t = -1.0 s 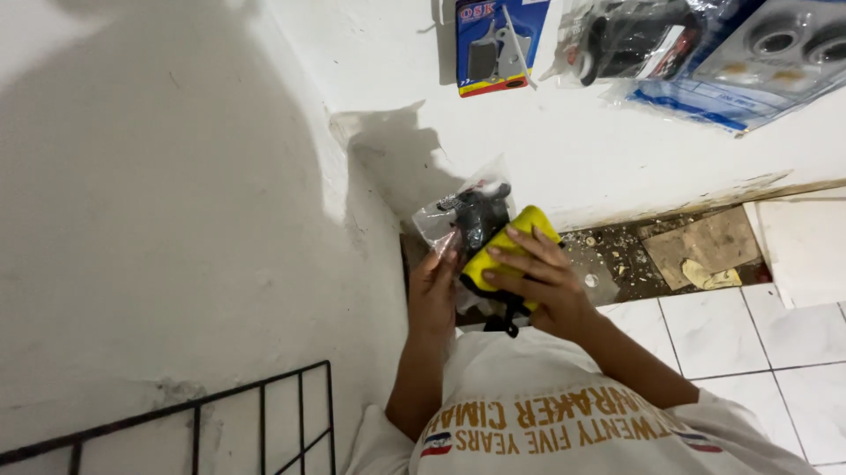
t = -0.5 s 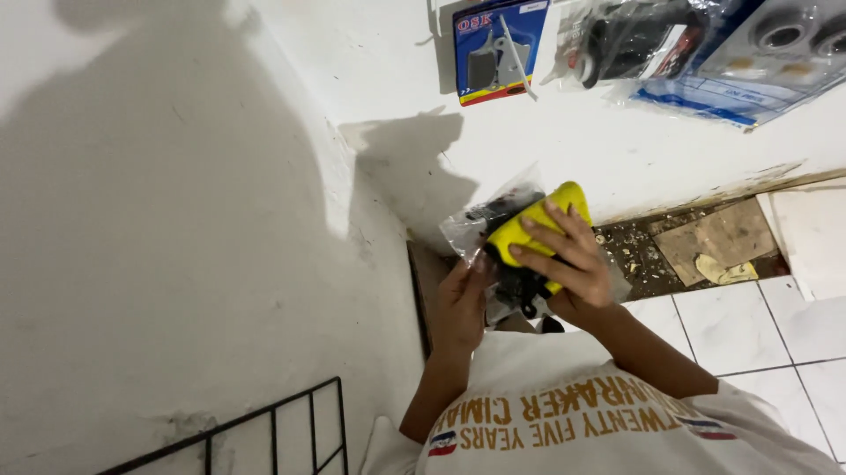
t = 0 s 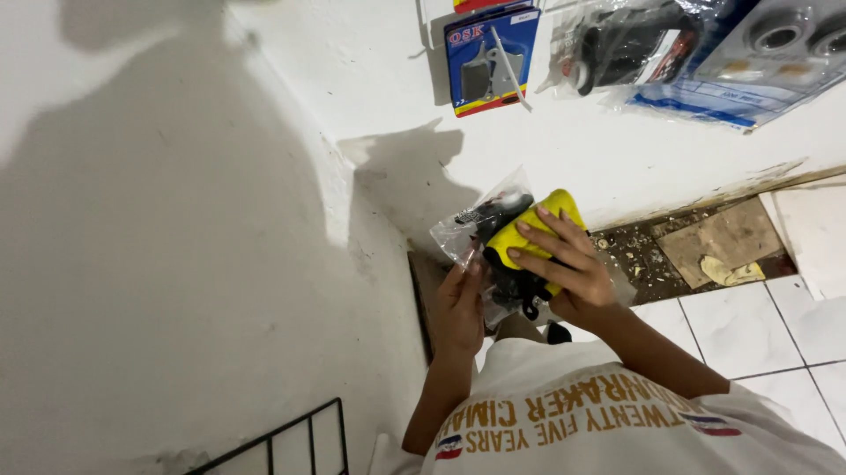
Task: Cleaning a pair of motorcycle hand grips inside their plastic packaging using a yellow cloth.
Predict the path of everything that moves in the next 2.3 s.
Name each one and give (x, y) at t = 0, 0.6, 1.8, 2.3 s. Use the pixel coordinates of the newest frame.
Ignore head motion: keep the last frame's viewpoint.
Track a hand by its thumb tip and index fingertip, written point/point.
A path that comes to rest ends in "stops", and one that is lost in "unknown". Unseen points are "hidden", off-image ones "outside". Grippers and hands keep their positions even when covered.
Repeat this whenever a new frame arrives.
yellow cloth with black trim: (535, 245) (524, 237) (524, 259) (537, 252)
left hand: (476, 267)/(480, 246) (470, 265)/(472, 239) (468, 280)/(470, 257) (486, 284)/(497, 275)
right hand: (541, 265)/(514, 255) (535, 262)/(500, 251) (532, 283)/(500, 279) (535, 281)/(515, 269)

